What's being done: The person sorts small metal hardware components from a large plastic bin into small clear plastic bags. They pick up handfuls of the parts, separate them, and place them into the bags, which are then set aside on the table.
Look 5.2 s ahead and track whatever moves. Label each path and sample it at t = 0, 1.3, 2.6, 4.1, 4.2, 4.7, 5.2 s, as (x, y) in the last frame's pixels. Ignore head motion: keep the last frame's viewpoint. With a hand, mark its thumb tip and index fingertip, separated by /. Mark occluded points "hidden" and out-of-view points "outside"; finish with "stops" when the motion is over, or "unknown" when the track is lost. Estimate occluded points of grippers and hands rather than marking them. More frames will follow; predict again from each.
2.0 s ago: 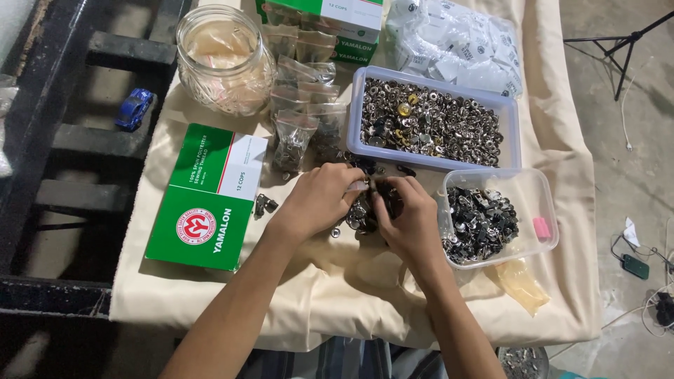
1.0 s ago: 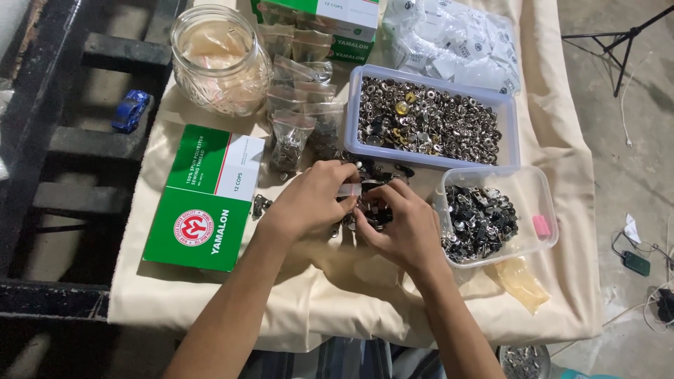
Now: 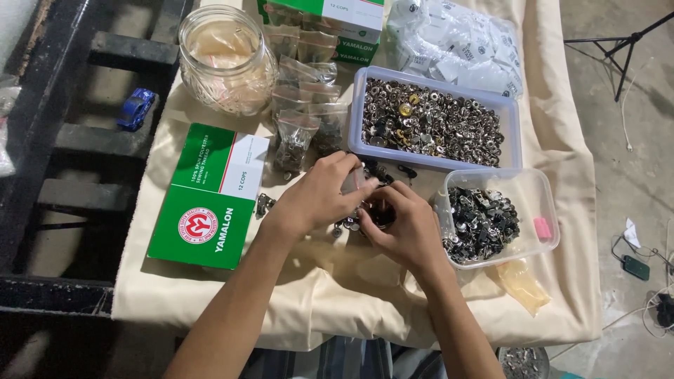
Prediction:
small clear plastic bag: (354, 181) (364, 187) (309, 132) (350, 170) stops
loose pile of small metal parts: (371, 206) (368, 214) (355, 197) (366, 202) stops
left hand: (375, 185)/(361, 175) (375, 204)/(379, 171) (305, 135)/(311, 99) (368, 163)/(350, 166) (365, 161)/(348, 173) (360, 158)/(344, 169) (360, 165)/(342, 175)
right hand: (360, 213)/(367, 202) (383, 191)/(389, 185) (354, 206)/(360, 172) (365, 229)/(383, 226) (358, 233)/(375, 227) (371, 212)/(388, 229) (384, 194)/(391, 178)

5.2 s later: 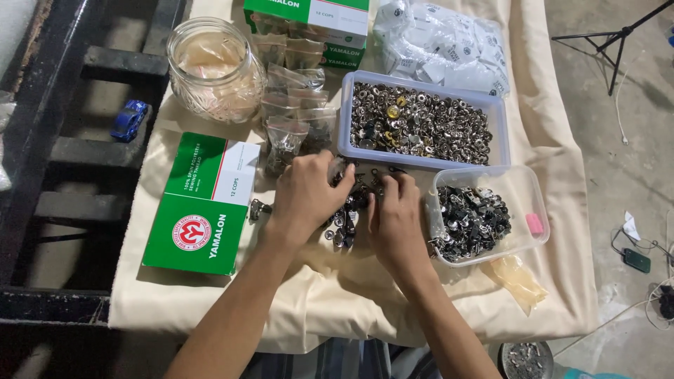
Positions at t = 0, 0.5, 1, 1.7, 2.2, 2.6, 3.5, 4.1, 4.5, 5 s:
small clear plastic bag: (337, 174) (336, 172) (326, 164) (329, 164) (323, 159) (323, 155) (322, 144) (328, 147) (335, 154) (341, 161)
loose pile of small metal parts: (354, 206) (353, 205) (352, 205) (353, 207) (351, 199) (345, 197) (345, 198) (348, 196) (356, 191) (358, 193)
left hand: (350, 168)/(333, 179) (344, 168)/(339, 179) (346, 144)/(341, 159) (350, 150)/(344, 160) (336, 143)/(346, 148) (301, 133)/(327, 131) (331, 151)/(336, 127) (335, 147)/(341, 128) (356, 157)/(346, 124) (370, 170)/(348, 125)
right hand: (374, 196)/(380, 180) (341, 210)/(358, 179) (330, 227)/(357, 166) (371, 190)/(364, 172) (356, 201)/(361, 175) (347, 210)/(358, 175) (365, 207)/(366, 182) (359, 207)/(358, 191) (350, 221)/(344, 212) (357, 216)/(347, 208)

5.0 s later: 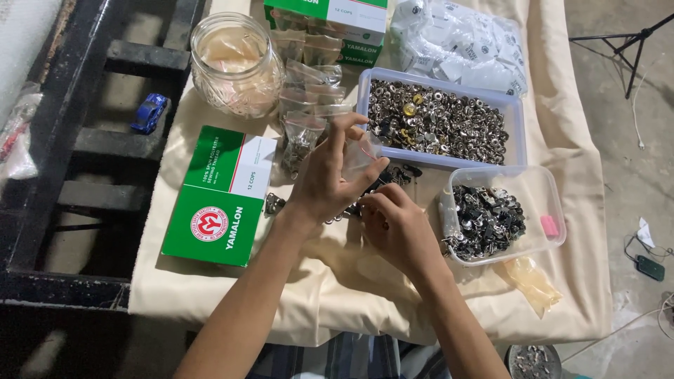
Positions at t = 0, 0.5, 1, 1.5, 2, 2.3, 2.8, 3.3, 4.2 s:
small clear plastic bag: (358, 156) (360, 157) (370, 169) (376, 176) (372, 165) (349, 134) (319, 127) (378, 169) (307, 150)
left hand: (387, 166)/(366, 120) (389, 168)/(368, 121) (389, 185)/(384, 133) (393, 201)/(393, 142) (391, 175)/(387, 130) (366, 144)/(345, 105) (301, 132)/(336, 101) (397, 190)/(395, 146) (325, 182)/(307, 125)
right hand: (371, 212)/(361, 203) (364, 206)/(365, 197) (421, 185)/(421, 172) (403, 183)/(414, 165) (418, 184)/(414, 179) (366, 207)/(375, 191) (367, 197)/(385, 167) (355, 233)/(348, 212) (307, 218)/(313, 202)

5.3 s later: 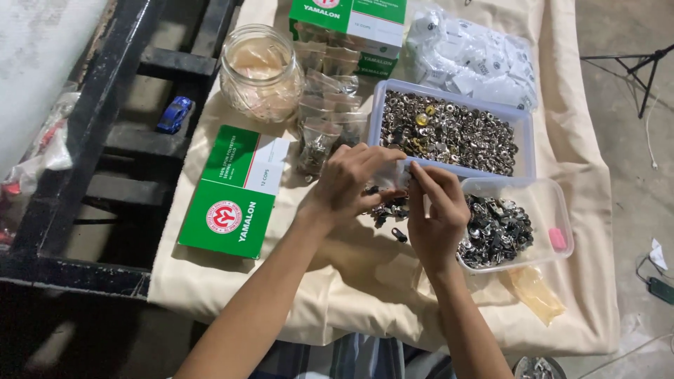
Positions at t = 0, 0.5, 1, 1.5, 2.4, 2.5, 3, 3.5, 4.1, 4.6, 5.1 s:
small clear plastic bag: (389, 177) (392, 177) (358, 142) (373, 171) (368, 171) (368, 172) (366, 172) (369, 182) (371, 175) (366, 183) (371, 184)
left hand: (404, 194)/(405, 153) (398, 195)/(405, 155) (369, 149)/(359, 120) (392, 175)/(387, 148) (382, 166)/(379, 161) (380, 167)/(378, 160) (380, 171)/(377, 156) (376, 187)/(384, 157) (382, 172)/(389, 148) (379, 187)/(377, 172) (389, 180)/(388, 173)
right hand: (415, 178)/(416, 161) (413, 189)/(416, 160) (392, 192)/(396, 171) (407, 202)/(411, 178) (386, 195)/(392, 182) (387, 195)/(391, 183) (399, 200)/(395, 180) (409, 194)/(404, 178) (377, 208)/(389, 184) (369, 221)/(387, 181) (407, 197)/(405, 176)

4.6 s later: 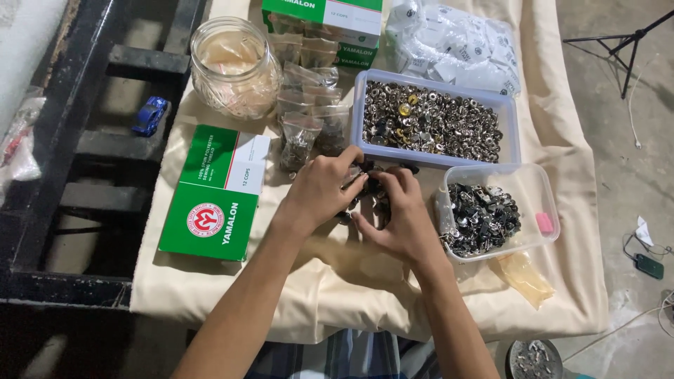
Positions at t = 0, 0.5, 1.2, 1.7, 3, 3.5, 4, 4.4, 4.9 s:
small clear plastic bag: (351, 177) (355, 177) (338, 167) (323, 158) (362, 169) (360, 178) (360, 179) (355, 182) (355, 184)
loose pile of small metal parts: (370, 197) (377, 196) (372, 193) (366, 197) (384, 209) (384, 207) (379, 186) stops
left hand: (364, 180)/(361, 166) (373, 172)/(372, 166) (366, 175)/(366, 168) (332, 134)/(345, 130) (382, 172)/(374, 151) (365, 173)/(360, 177) (375, 183)/(375, 161) (366, 179)/(371, 174) (369, 193)/(370, 168)
right hand: (355, 215)/(371, 174) (392, 189)/(390, 168) (382, 189)/(387, 164) (333, 221)/(360, 161) (370, 276)/(382, 272) (377, 239)/(405, 223) (378, 199)/(392, 166) (382, 189)/(384, 173) (403, 181)/(392, 163)

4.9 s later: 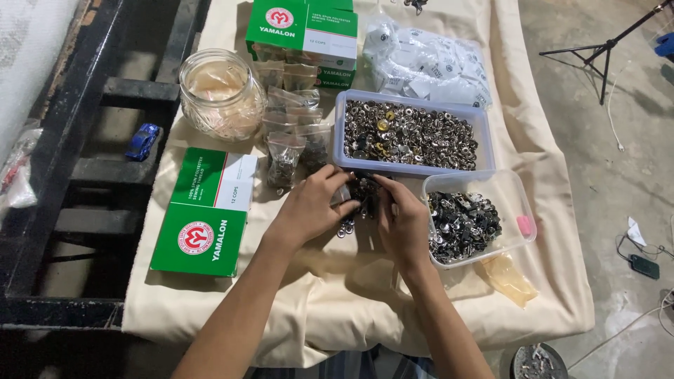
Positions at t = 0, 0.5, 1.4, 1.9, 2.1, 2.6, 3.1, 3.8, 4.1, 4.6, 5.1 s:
small clear plastic bag: (340, 196) (339, 194) (343, 194) (341, 192) (341, 192) (344, 197) (346, 199) (343, 197) (354, 189) (329, 187) (329, 179)
loose pile of small metal parts: (363, 198) (361, 202) (361, 204) (362, 206) (361, 207) (365, 205) (366, 203) (360, 211) stops
left hand: (354, 204)/(354, 180) (348, 193)/(356, 182) (354, 200)/(355, 184) (355, 185)/(356, 185) (354, 183)/(356, 187) (354, 196)/(354, 189) (355, 205)/(354, 192) (372, 190)/(378, 182) (348, 163)/(362, 163) (298, 136)/(354, 158) (311, 147)/(342, 176)
right hand: (385, 190)/(373, 174) (379, 203)/(382, 180) (375, 203)/(371, 183) (366, 206)/(367, 189) (372, 210)/(369, 194) (370, 213)/(370, 202) (388, 191)/(387, 186) (382, 189)/(372, 170) (388, 187)/(374, 176) (373, 193)/(362, 187) (376, 205)/(376, 202)

